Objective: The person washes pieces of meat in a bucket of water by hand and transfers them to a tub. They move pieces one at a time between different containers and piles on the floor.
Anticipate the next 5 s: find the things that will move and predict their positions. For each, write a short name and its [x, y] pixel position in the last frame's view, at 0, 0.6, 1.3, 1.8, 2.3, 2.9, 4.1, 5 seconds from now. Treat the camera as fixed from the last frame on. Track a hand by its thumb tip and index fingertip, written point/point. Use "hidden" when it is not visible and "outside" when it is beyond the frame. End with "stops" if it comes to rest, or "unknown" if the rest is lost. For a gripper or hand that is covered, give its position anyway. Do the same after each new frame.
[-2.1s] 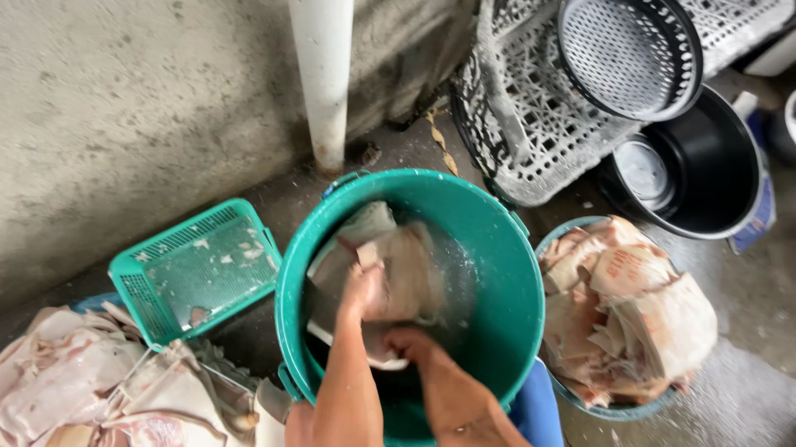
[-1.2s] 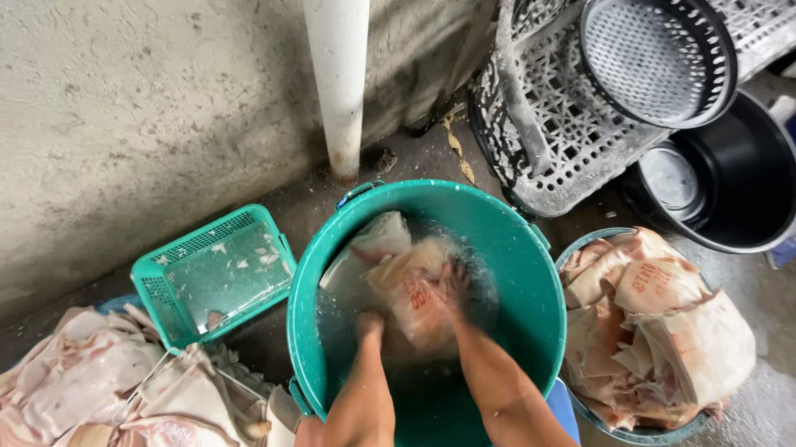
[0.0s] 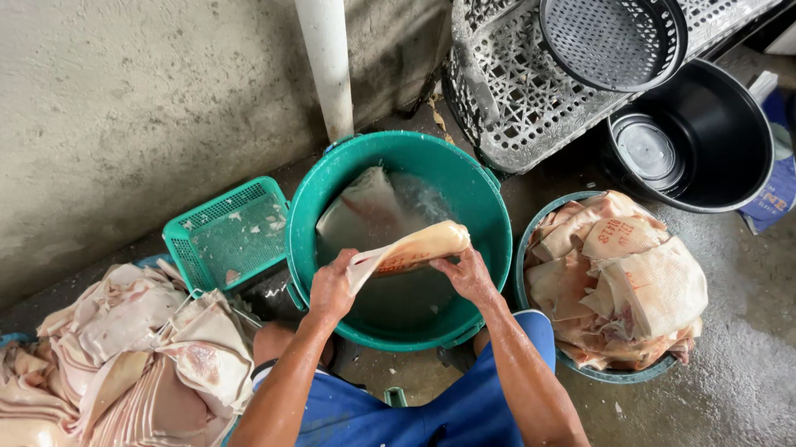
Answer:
pork skin slab with red stamp: [405, 252] [403, 255] [404, 255] [404, 254] [403, 253] [403, 254] [567, 199] [632, 273]
left hand: [354, 274]/[357, 255] [347, 272]/[351, 256] [348, 269]/[351, 257] [348, 269]/[350, 256] [348, 269]/[350, 256] [350, 270]/[353, 257] [550, 183]/[537, 154] [610, 294]/[630, 277]
right hand: [432, 263]/[437, 243] [428, 262]/[429, 248] [428, 262]/[427, 248] [428, 262]/[428, 247] [427, 261]/[427, 248] [431, 260]/[431, 245] [606, 227]/[631, 204] [624, 295]/[644, 296]

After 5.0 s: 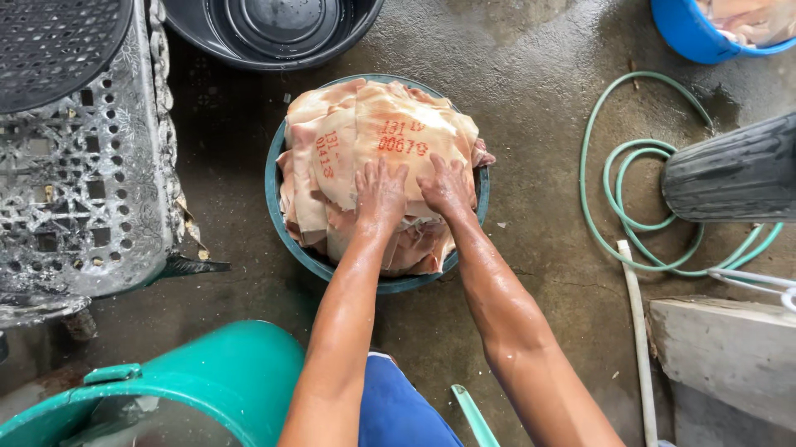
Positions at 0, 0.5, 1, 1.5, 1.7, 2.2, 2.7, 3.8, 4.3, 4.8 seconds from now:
pork skin slab with red stamp: [408, 143] [405, 121] [425, 133] stops
left hand: [409, 201]/[404, 166] [432, 174]/[445, 149] [529, 197]/[549, 174] [686, 172]/[717, 154] [729, 181]/[768, 170] outside outside outside outside [690, 99]/[705, 83]
right hand: [420, 181]/[435, 156] [443, 157]/[450, 146] [540, 181]/[540, 184] [709, 159]/[711, 162] [755, 169]/[752, 167] outside outside outside outside [697, 104]/[693, 89]

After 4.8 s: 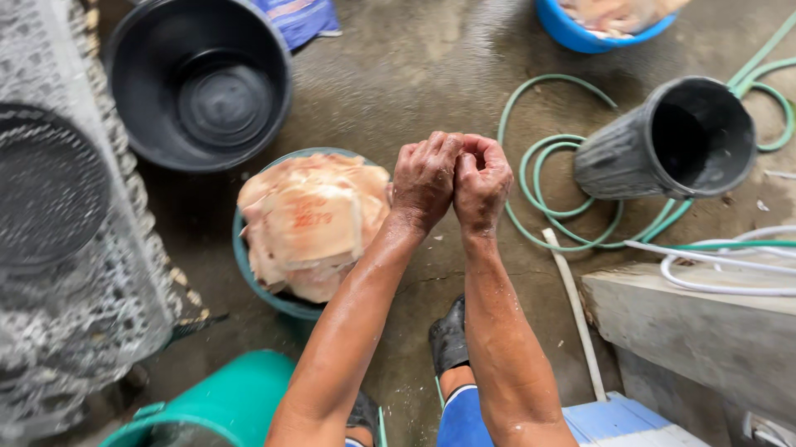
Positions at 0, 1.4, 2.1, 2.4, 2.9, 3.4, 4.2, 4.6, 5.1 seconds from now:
stack of pork skin sheets with red blotch: hidden outside outside outside [226, 439] [229, 427] outside [273, 440] outside
left hand: [455, 157]/[459, 144] outside outside outside outside outside outside [269, 438]/[287, 421] outside/[260, 431]
right hand: [469, 154]/[464, 142] outside outside/[205, 446] [259, 429]/[234, 407] [251, 407]/[231, 395] [256, 396]/[245, 374] [261, 420]/[256, 413] [300, 407]/[294, 423] [255, 434]/outside

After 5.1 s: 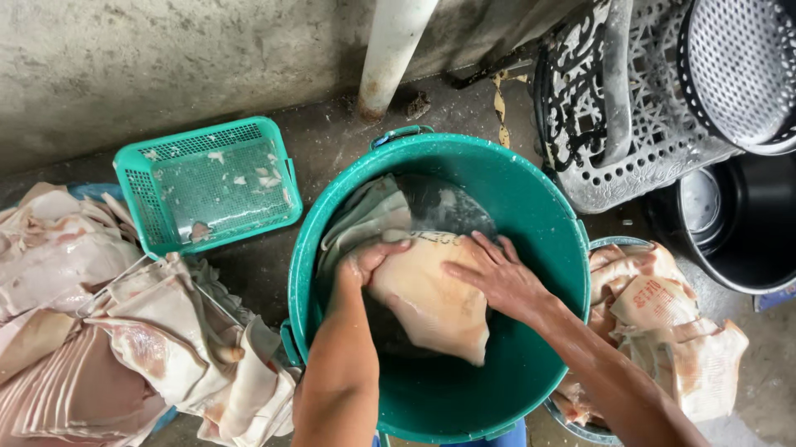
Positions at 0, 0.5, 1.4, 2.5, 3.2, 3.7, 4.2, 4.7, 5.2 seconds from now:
stack of pork skin sheets with red blotch: [423, 283] [402, 246] [406, 252] [391, 225] [401, 241] [411, 260] [419, 272] [411, 270] [400, 252]
left hand: [408, 240]/[403, 250] [387, 258]/[374, 268] [357, 258]/[351, 263] [374, 238]/[365, 243] [372, 243]/[363, 248] [385, 269]/[374, 269] [384, 299]/[374, 300] [397, 282]/[387, 281] [366, 239]/[353, 226]
right hand: [494, 285]/[452, 266] [413, 288]/[417, 266] [399, 225]/[412, 204] [414, 228]/[415, 231] [400, 274]/[381, 272] [401, 261]/[402, 266] [429, 277]/[439, 281] [442, 301]/[450, 309] [458, 246]/[437, 266]

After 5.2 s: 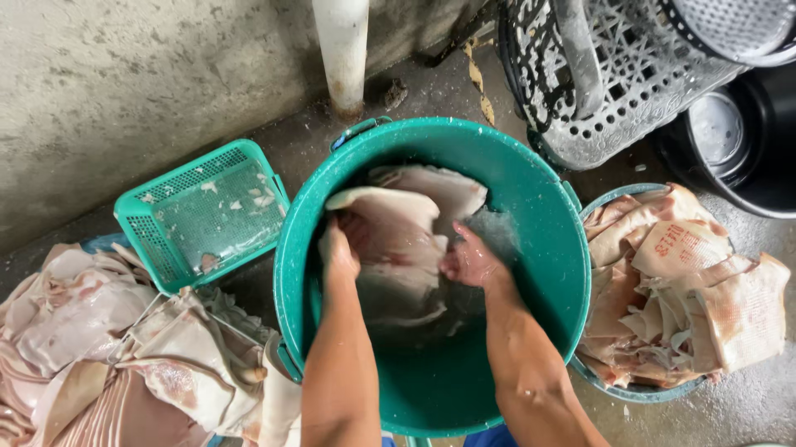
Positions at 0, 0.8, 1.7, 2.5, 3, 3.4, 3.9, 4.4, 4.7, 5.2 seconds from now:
stack of pork skin sheets with red blotch: [398, 242] [372, 232] [429, 233] [376, 212] [361, 213] [400, 270] [391, 259] [404, 258] [416, 238] [416, 284]
left hand: [360, 235]/[346, 223] [406, 294]/[392, 279] [423, 206]/[401, 221] [368, 215]/[347, 214] [372, 230]/[358, 236] [366, 262]/[374, 264] [341, 254]/[353, 260] [384, 275]/[379, 270] [387, 280]/[370, 255] [369, 288]/[372, 276]
right hand: [458, 226]/[440, 249] [400, 244]/[403, 223] [440, 227]/[441, 209] [397, 361]/[373, 328] [433, 308]/[425, 296] [532, 343]/[517, 327] [382, 282]/[382, 248] [427, 252]/[428, 246] [457, 248]/[459, 225] [437, 268]/[431, 273]

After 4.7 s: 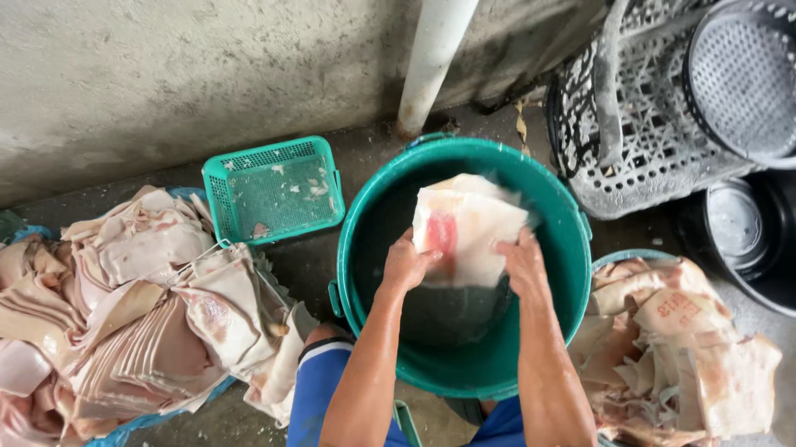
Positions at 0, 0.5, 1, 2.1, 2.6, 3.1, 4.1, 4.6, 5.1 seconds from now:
stack of pork skin sheets with red blotch: [465, 231] [451, 280] [432, 281] [487, 288] [489, 291] [489, 289] [489, 288] [488, 288] [544, 298]
left hand: [439, 253]/[428, 233] [412, 273]/[415, 265] [409, 257]/[401, 249] [448, 299]/[440, 279] [454, 295]/[437, 279] [453, 294]/[436, 280] [453, 294]/[434, 280] [451, 294]/[430, 281] [522, 291]/[508, 267]
right hand: [496, 249]/[500, 232] [472, 270]/[465, 276] [457, 264]/[453, 261] [517, 318]/[550, 300] [522, 318]/[552, 300] [522, 317]/[548, 302] [524, 316]/[546, 302] [523, 316]/[543, 303] [569, 322]/[599, 315]

